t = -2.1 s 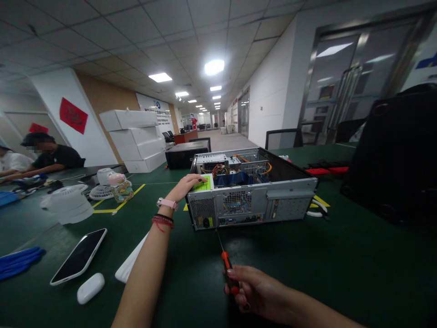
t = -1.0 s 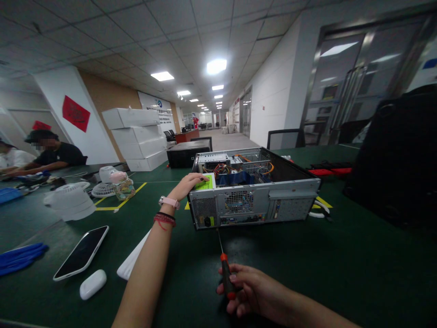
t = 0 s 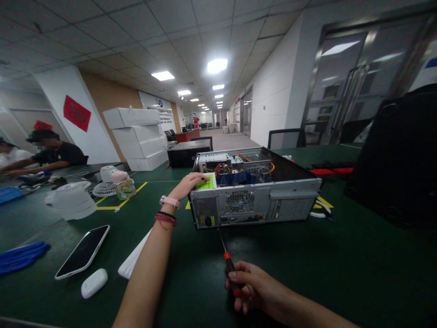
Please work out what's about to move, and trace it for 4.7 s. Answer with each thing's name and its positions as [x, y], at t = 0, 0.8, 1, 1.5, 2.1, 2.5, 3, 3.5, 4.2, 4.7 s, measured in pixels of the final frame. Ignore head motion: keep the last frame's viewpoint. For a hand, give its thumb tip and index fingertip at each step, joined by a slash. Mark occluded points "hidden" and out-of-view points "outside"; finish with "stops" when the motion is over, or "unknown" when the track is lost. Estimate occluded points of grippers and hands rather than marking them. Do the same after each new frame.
right hand: [230, 274]/[231, 272] [230, 274]/[230, 271] [229, 271]/[229, 270] [228, 273]/[230, 270] [228, 273]/[230, 270] [229, 275]/[228, 270] [232, 277]/[224, 271] [231, 262]/[227, 268] [228, 273]/[229, 273] [229, 275]/[223, 276]

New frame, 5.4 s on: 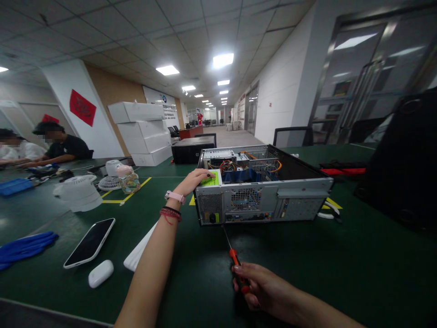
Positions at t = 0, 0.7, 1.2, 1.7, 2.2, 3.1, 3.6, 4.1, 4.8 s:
orange and black screwdriver: [235, 259] [232, 262] [233, 261] [233, 262] [229, 259] [200, 242] stops
right hand: [234, 267]/[238, 272] [235, 267]/[228, 270] [234, 271]/[234, 271] [235, 272]/[229, 269] [232, 279]/[222, 266] [198, 265]/[192, 255] [197, 264]/[192, 253] [197, 263]/[192, 253] [197, 262]/[195, 255]

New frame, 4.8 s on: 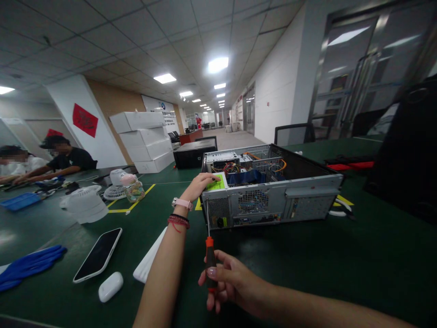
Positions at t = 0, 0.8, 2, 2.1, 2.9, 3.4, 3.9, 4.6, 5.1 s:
right hand: [208, 271]/[206, 263] [212, 269]/[205, 264] [211, 264]/[207, 266] [210, 265]/[209, 266] [214, 266]/[200, 265] [212, 264]/[211, 266] [215, 263]/[204, 262] [211, 269]/[201, 267] [211, 264]/[205, 265]

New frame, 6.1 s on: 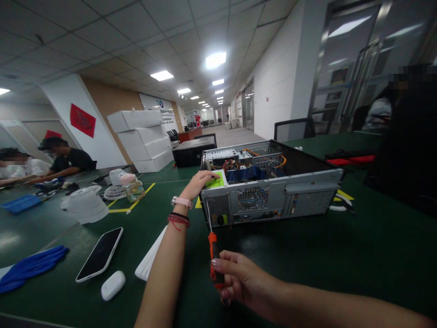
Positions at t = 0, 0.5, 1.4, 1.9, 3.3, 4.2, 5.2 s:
orange and black screwdriver: [213, 242] [210, 243] [213, 243] [212, 244] [214, 244] [211, 244] [225, 241]
right hand: [212, 262]/[216, 264] [212, 261]/[209, 262] [211, 263]/[212, 261] [213, 261]/[206, 260] [213, 263]/[218, 263] [213, 260]/[205, 261] [219, 254]/[217, 255]

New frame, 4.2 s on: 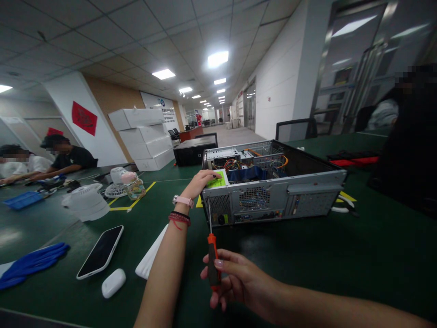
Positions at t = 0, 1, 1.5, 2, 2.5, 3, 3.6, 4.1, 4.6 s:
orange and black screwdriver: [212, 243] [226, 241] [227, 240] [231, 239] [242, 235] [239, 235] [239, 236] [241, 235] [236, 236]
right hand: [214, 259]/[206, 260] [220, 254]/[218, 255] [222, 253]/[218, 254] [227, 247]/[224, 253] [239, 244]/[240, 253] [247, 247]/[228, 247] [236, 251]/[236, 253] [236, 249]/[232, 249] [243, 254]/[228, 252]

